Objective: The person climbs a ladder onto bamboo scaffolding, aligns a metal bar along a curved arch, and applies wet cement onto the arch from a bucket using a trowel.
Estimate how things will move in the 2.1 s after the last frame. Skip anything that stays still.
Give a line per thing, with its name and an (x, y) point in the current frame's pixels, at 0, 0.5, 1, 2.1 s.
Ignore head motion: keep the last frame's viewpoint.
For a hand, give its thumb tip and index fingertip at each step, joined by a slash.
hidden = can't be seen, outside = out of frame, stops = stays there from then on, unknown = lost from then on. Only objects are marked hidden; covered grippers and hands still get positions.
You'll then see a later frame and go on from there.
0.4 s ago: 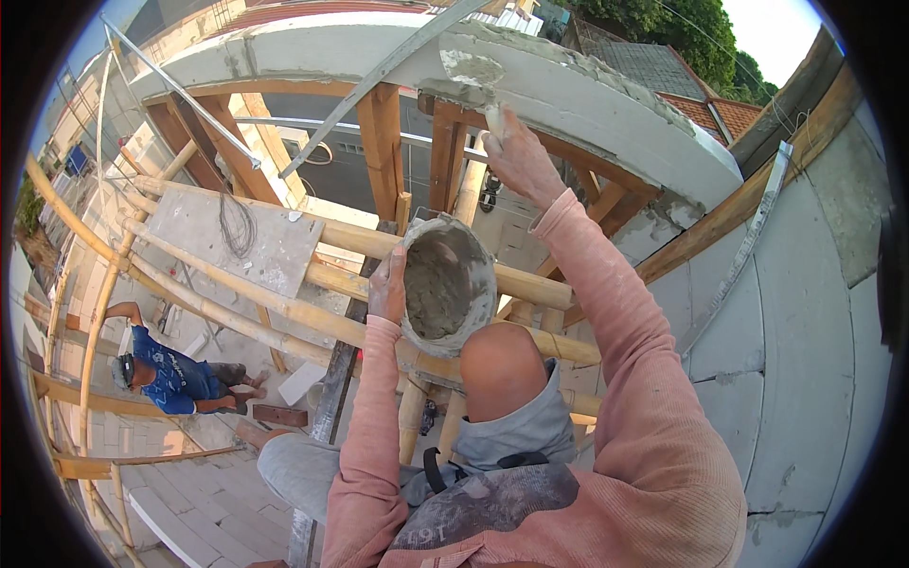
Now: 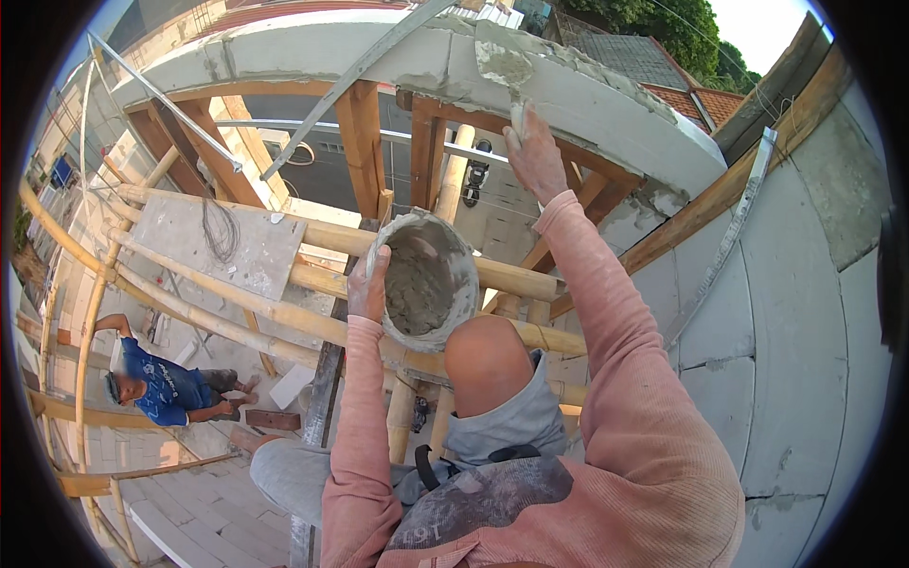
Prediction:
wooden-handled trowel: (513, 85) (558, 83) (564, 122) (507, 243)
left hand: (384, 247)/(385, 242) (386, 248)/(390, 242) (380, 251)/(382, 245) (376, 260)/(366, 244)
right hand: (507, 132)/(529, 106) (574, 93)/(538, 88) (564, 137)/(542, 145) (508, 254)/(509, 258)

